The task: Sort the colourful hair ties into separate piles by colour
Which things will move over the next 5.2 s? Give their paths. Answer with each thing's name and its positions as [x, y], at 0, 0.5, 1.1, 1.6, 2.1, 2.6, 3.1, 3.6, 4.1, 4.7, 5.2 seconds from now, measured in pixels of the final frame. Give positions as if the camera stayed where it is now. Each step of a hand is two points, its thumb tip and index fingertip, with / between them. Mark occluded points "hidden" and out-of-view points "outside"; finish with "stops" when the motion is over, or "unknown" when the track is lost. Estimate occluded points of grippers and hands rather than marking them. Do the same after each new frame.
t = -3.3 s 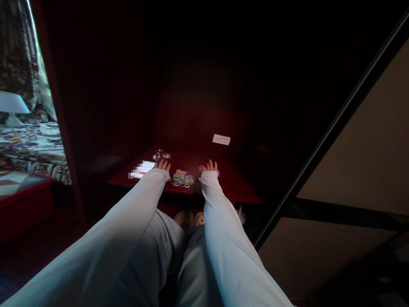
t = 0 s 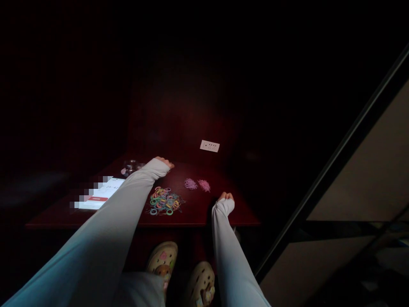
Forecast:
pile of multicoloured hair ties: [164, 201] [164, 201] [164, 201] [164, 201] [164, 201] [164, 201] [168, 201] [167, 204] [169, 209] [167, 209] [165, 201]
left hand: [168, 168]/[169, 171] [160, 171]/[159, 175] [152, 189]/[147, 194] [149, 189]/[144, 193] [150, 189]/[145, 194] [157, 186]/[155, 188] [165, 203]/[167, 187] [158, 202]/[168, 196] [157, 209]/[166, 204] [157, 209]/[166, 204] [166, 218]/[168, 192]
right hand: [224, 195]/[226, 200] [224, 194]/[228, 201] [224, 193]/[227, 200] [221, 192]/[224, 201] [218, 191]/[222, 200] [214, 191]/[218, 199] [205, 191]/[211, 201] [186, 206]/[186, 194] [183, 209]/[174, 200] [177, 206]/[171, 197] [167, 210]/[170, 193]

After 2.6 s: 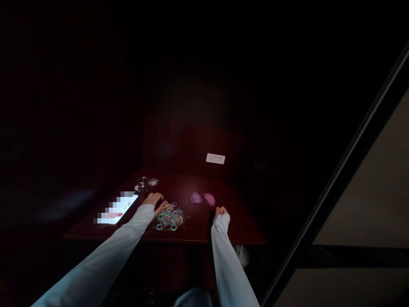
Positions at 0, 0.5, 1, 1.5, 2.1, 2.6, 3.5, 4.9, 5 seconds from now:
left hand: [164, 201]/[162, 203] [170, 218]/[173, 201] [166, 216]/[174, 210] [164, 223]/[173, 218] [165, 223]/[173, 218] [171, 232]/[174, 207] [173, 228]/[173, 207] [157, 207]/[154, 203] [155, 206]/[153, 204]
right hand: [217, 206]/[221, 215] [208, 206]/[214, 216] [190, 220]/[191, 209] [187, 223]/[179, 214] [181, 221]/[176, 212] [171, 225]/[175, 208] [190, 207]/[186, 207] [198, 213]/[194, 210] [198, 214]/[194, 210]

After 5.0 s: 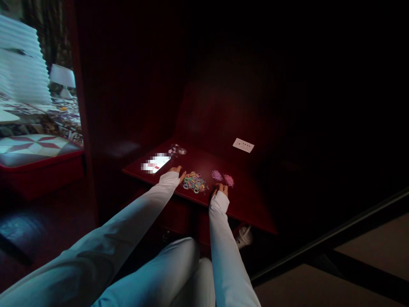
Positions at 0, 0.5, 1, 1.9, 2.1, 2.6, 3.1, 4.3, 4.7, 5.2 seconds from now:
left hand: [184, 172]/[181, 170] [184, 171]/[181, 171] [188, 171]/[188, 172] [197, 163]/[196, 171] [195, 164]/[194, 170] [193, 166]/[195, 174] [195, 169]/[193, 179] [190, 164]/[191, 174] stops
right hand: [217, 190]/[214, 185] [214, 190]/[209, 187] [216, 187]/[210, 185] [205, 175]/[201, 174] [200, 177]/[195, 177] [214, 171]/[204, 181] [209, 171]/[199, 181] [208, 172]/[197, 176] [207, 171]/[198, 178] [203, 172]/[197, 178]

